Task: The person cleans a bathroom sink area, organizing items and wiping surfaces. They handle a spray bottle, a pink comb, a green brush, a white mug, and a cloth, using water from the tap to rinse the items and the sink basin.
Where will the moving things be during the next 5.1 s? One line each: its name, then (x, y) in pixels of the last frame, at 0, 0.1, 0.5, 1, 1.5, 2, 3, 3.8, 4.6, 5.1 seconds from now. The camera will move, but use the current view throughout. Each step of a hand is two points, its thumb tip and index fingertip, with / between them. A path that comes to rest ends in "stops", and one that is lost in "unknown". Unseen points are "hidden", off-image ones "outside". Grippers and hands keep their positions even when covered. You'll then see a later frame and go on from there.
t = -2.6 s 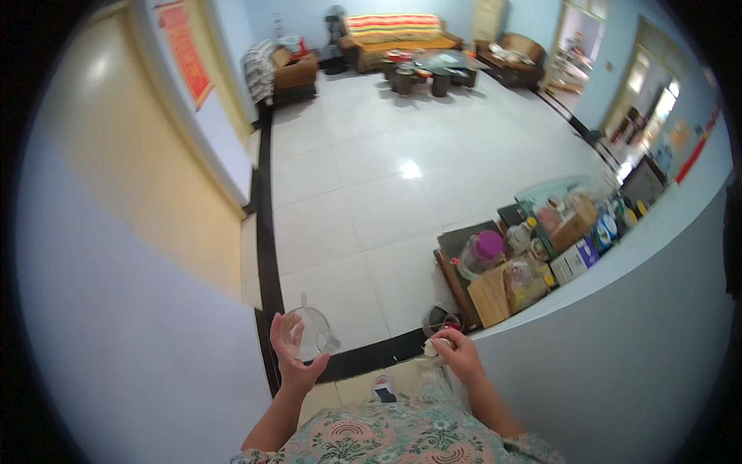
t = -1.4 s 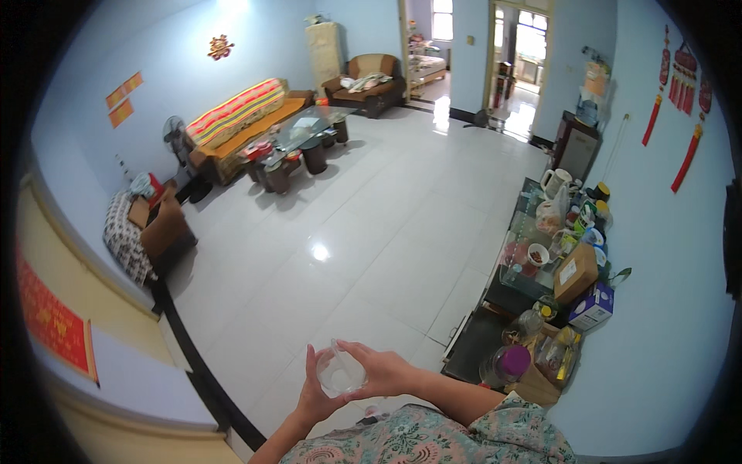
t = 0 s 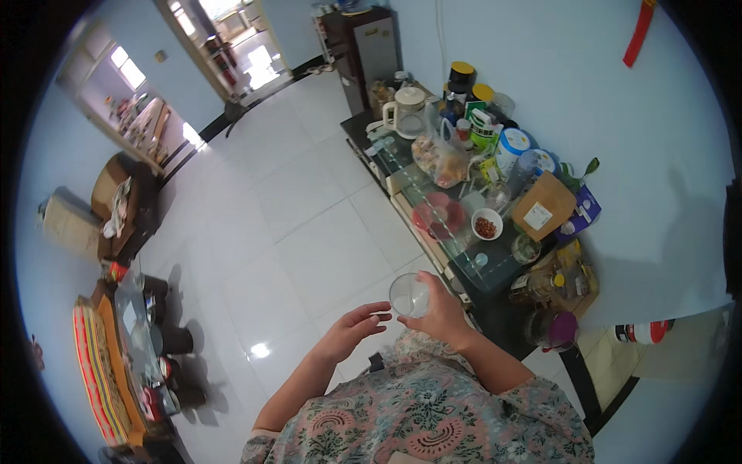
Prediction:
clear glass cup: (409, 296) (421, 276) (451, 209) (458, 198) (472, 198) (472, 198) (472, 198) hidden hidden hidden
off-white wiping cloth: hidden hidden hidden hidden hidden (418, 210) outside outside (662, 413) (687, 382)
left hand: (377, 318)/(388, 306) (378, 291)/(389, 285) (385, 207)/(388, 208) (363, 177)/(366, 178) (365, 165)/(371, 168) (410, 212)/(419, 210) outside (621, 453)/(614, 456) (669, 407)/(664, 409) (693, 361)/(690, 365)
right hand: (405, 319)/(424, 275) (412, 295)/(434, 255) (441, 217)/(464, 199) (446, 199)/(472, 192) (455, 204)/(471, 212) (419, 211)/(425, 208) outside outside (663, 416)/(660, 415) (686, 395)/(685, 393)

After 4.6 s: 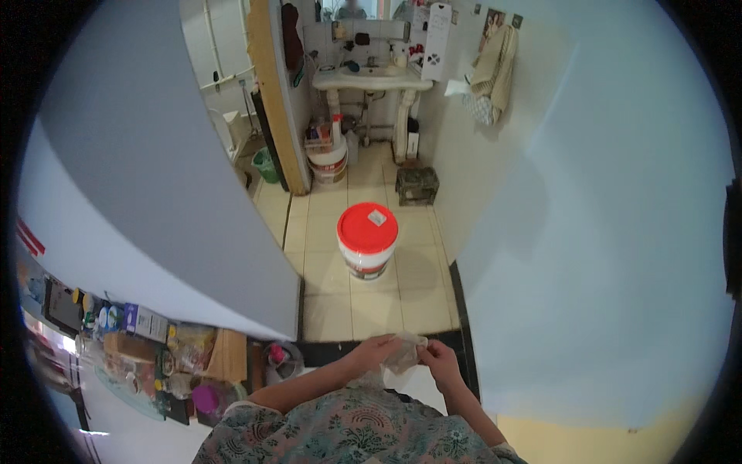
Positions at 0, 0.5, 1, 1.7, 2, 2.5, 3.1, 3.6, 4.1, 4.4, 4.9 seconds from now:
off-white wiping cloth: (405, 351) (441, 238) (436, 182) (411, 129) (409, 127) (373, 118) (344, 117) (337, 118) (357, 152) (364, 172) (343, 177)
left hand: (399, 340)/(406, 341) (408, 216)/(416, 221) (409, 175)/(415, 179) (403, 124)/(404, 129) (411, 125)/(409, 129) (369, 113)/(369, 116) (338, 114)/(338, 117) (331, 117)/(328, 120) (354, 151)/(353, 155) (362, 169)/(362, 174) (343, 175)/(341, 178)
right hand: (422, 346)/(418, 347) (479, 238)/(472, 238) (452, 181)/(450, 180) (422, 132)/(417, 133) (422, 129)/(415, 129) (421, 146)/(425, 150) (388, 82)/(384, 85) (358, 90)/(356, 94) (393, 133)/(397, 138) (395, 156)/(397, 160) (363, 176)/(363, 180)

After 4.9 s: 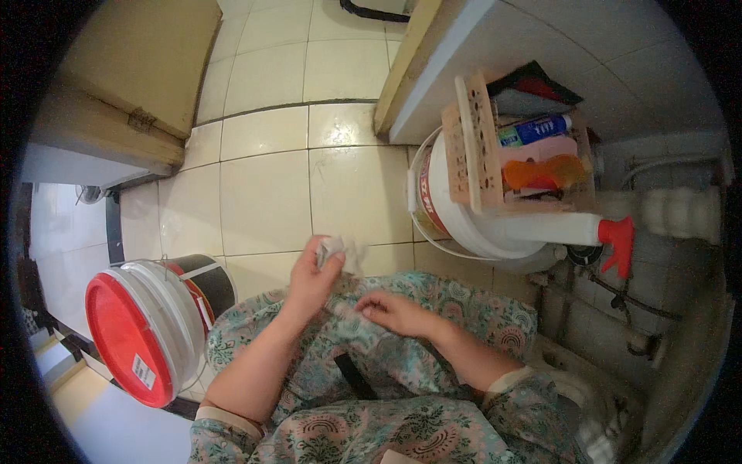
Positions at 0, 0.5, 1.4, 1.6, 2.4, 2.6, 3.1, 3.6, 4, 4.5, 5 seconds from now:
off-white wiping cloth: (337, 253) (398, 293) (387, 282) (370, 257) (354, 219) (346, 219) (338, 214) (405, 269) (402, 244) (391, 231) (456, 294)
translucent plastic jug: (524, 246) (524, 246) (520, 241) (511, 236) (436, 278) (377, 265) (348, 223) (340, 251) stops
left hand: (343, 254)/(339, 244) (395, 326)/(405, 291) (396, 297)/(410, 274) (383, 274)/(390, 251) (352, 241)/(364, 213) (351, 239)/(359, 214) (334, 230)/(339, 198) (391, 283)/(407, 248) (370, 248)/(389, 227) (351, 231)/(367, 211) (434, 313)/(444, 252)
right hand: (364, 313)/(359, 309) (418, 280)/(396, 276) (540, 229)/(532, 229) (534, 226)/(524, 226) (424, 269)/(416, 270) (366, 265)/(365, 268) (339, 233)/(348, 223) (418, 257)/(398, 248) (436, 248)/(420, 233) (463, 260)/(445, 244) (497, 288)/(480, 269)

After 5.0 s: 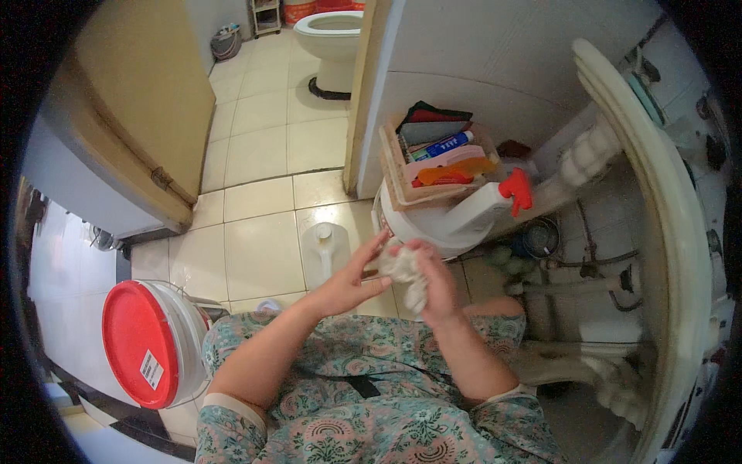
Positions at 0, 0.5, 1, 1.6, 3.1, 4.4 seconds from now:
off-white wiping cloth: (405, 273) (390, 244) (438, 231) hidden (428, 220) (428, 220)
white spray bottle with red trigger: (483, 205) (480, 204) (513, 243) (463, 266) (286, 248) (274, 248)
stacked buckets with red lid: (153, 342) (153, 342) (153, 342) (153, 342) (154, 369) (172, 401)
left hand: (385, 279)/(385, 238) (393, 252)/(391, 237) (435, 246)/(423, 215) (441, 233)/(433, 184) (171, 345)/(163, 333) (303, 291)/(243, 225)
right hand: (424, 250)/(410, 242) (477, 193)/(506, 190) (522, 232)/(539, 219) (495, 267)/(498, 214) (279, 247)/(276, 207) (265, 267)/(255, 246)

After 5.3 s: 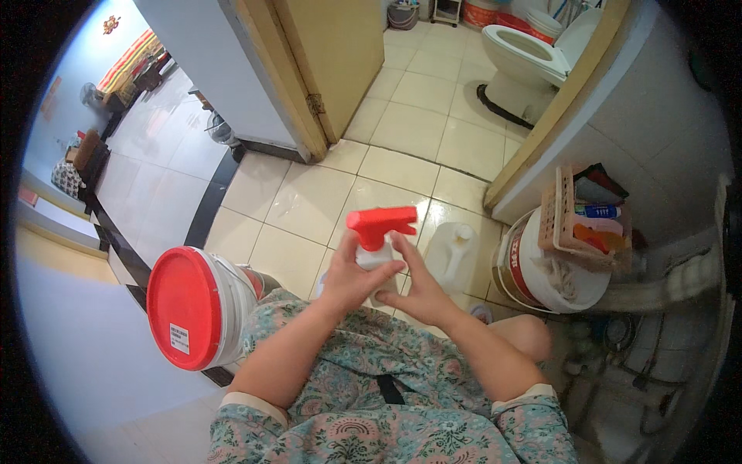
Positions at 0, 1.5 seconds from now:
white spray bottle with red trigger: (377, 249) (404, 218)
left hand: (399, 263)/(375, 231) (419, 238)/(405, 198)
right hand: (381, 293)/(400, 234) (435, 233)/(434, 221)

